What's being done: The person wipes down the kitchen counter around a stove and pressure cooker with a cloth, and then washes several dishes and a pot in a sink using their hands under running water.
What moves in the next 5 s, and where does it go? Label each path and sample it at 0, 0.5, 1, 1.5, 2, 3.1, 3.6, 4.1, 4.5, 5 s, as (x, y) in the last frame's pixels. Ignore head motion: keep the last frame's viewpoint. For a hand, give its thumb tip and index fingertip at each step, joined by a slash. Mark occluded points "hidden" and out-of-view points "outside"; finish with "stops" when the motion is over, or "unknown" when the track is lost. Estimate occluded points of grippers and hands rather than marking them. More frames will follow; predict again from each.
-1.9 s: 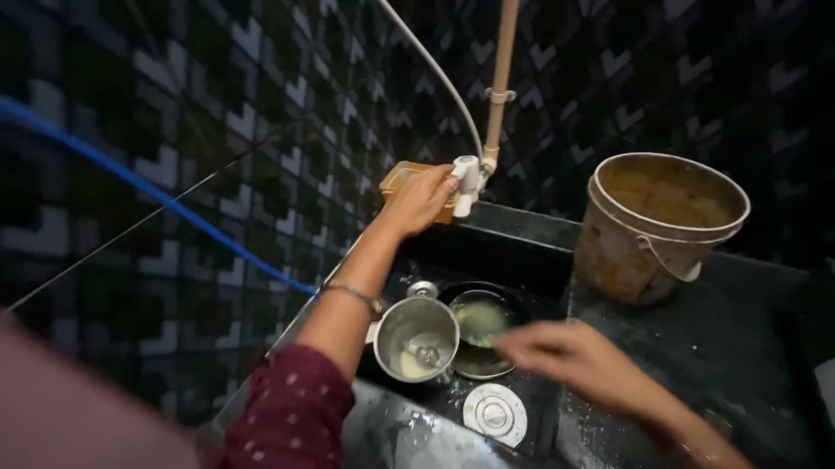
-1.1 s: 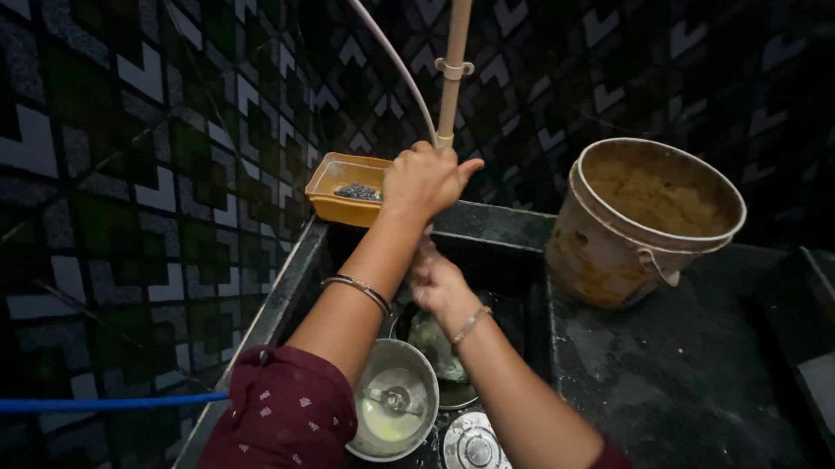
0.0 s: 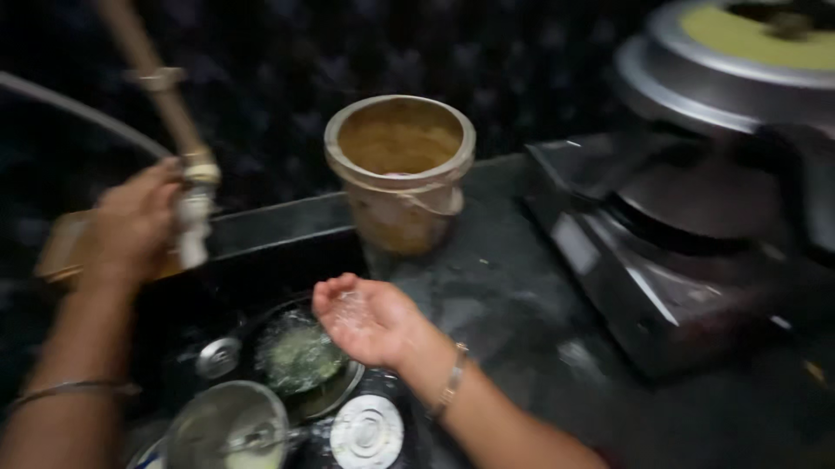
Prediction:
right hand: (346, 282)/(355, 282) (820, 294)/outside (785, 134)/(800, 139) (708, 151)/(735, 149) (782, 194)/(764, 221) outside outside outside outside (818, 196)/(806, 178)

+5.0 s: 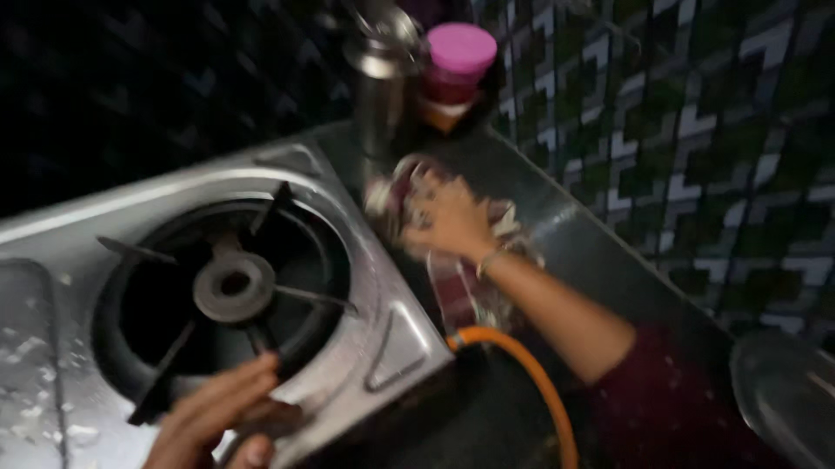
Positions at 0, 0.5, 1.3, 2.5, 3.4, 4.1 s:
maroon checkered cloth: (459, 250) (557, 265) outside outside outside outside
steel saucepan covered with a steel plate: (789, 404) (789, 404) (773, 384) (649, 268) (645, 258) (645, 258)
left hand: (275, 426)/(275, 378) (286, 435)/(299, 391) (740, 350)/(691, 339) (594, 232)/(585, 225) outside/(796, 418) outside
right hand: (414, 239)/(418, 204) (505, 223)/(544, 200) (640, 409)/(640, 383) (673, 454)/(693, 415) outside outside

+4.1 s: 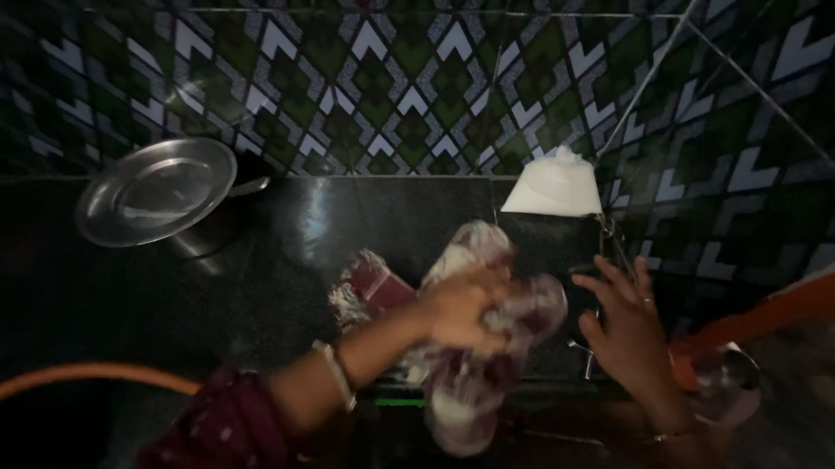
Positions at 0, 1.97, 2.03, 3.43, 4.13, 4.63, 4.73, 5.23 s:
maroon checkered cloth: (463, 326) hidden hidden (77, 406) (110, 393) outside outside outside

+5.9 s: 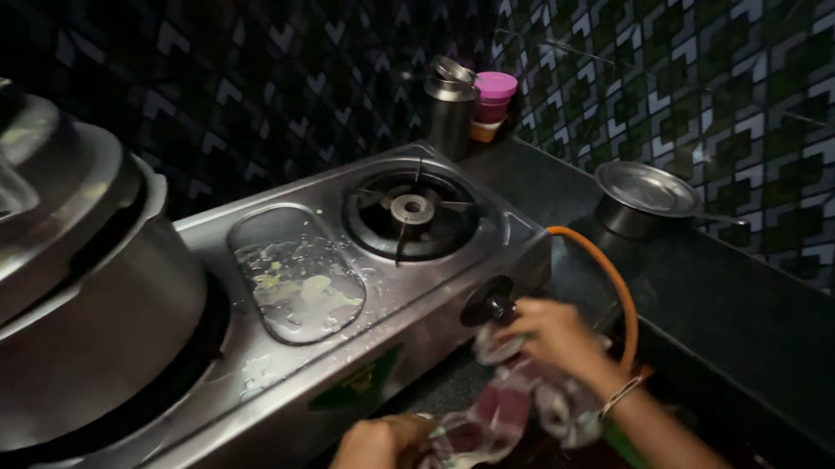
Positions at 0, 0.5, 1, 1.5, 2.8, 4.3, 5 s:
maroon checkered cloth: (515, 397) (461, 378) (420, 340) (514, 39) (226, 149) (407, 395) (391, 295)
left hand: (421, 448)/(437, 419) (372, 448)/(383, 417) (417, 410)/(391, 388) (441, 199)/(426, 62) (321, 124)/(313, 122) outside outside
right hand: (527, 342)/(500, 331) (456, 318)/(449, 284) (444, 314)/(455, 257) (419, 68)/outside (292, 145)/(288, 143) (354, 279)/(330, 254) (281, 204)/(283, 193)

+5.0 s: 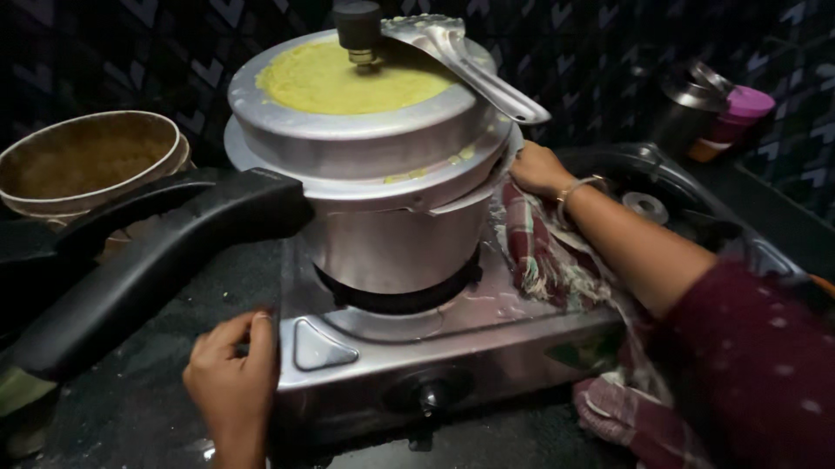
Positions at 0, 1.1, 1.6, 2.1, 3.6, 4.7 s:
maroon checkered cloth: (574, 280) (642, 383) (635, 429) (640, 344) (647, 351) (536, 265)
left hand: (257, 317)/(254, 313) (260, 316)/(264, 306) (264, 315)/(269, 303) (263, 314)/(263, 307) (269, 317)/(270, 309) (273, 337)/(270, 327)
right hand: (502, 167)/(502, 157) (547, 314)/(513, 298) (566, 392)/(537, 368) (649, 232)/(636, 203) (679, 255)/(645, 232) (494, 191)/(493, 174)

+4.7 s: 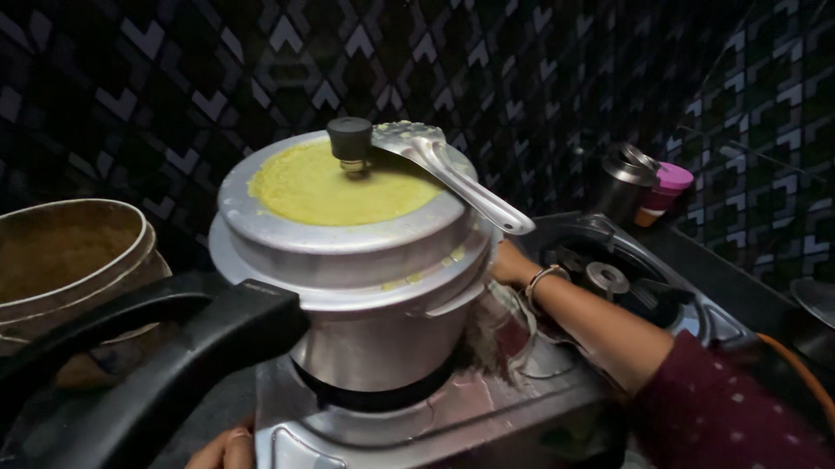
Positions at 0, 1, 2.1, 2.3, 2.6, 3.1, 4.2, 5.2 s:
maroon checkered cloth: (515, 332) (547, 361) (604, 452) (593, 403) (530, 338) (582, 407) outside outside
left hand: (245, 440)/(242, 428) (241, 427)/(246, 416) (245, 419)/(250, 409) (248, 426)/(254, 416) (243, 431)/(250, 418) (248, 425)/(249, 412) (244, 416)/(246, 404) (241, 434)/(247, 416)
right hand: (470, 260)/(467, 243) (500, 246)/(489, 225) (587, 364)/(567, 332) (535, 305)/(521, 276) (477, 257)/(479, 256) (524, 344)/(486, 327) (604, 392)/(598, 371) (474, 405)/(453, 380)

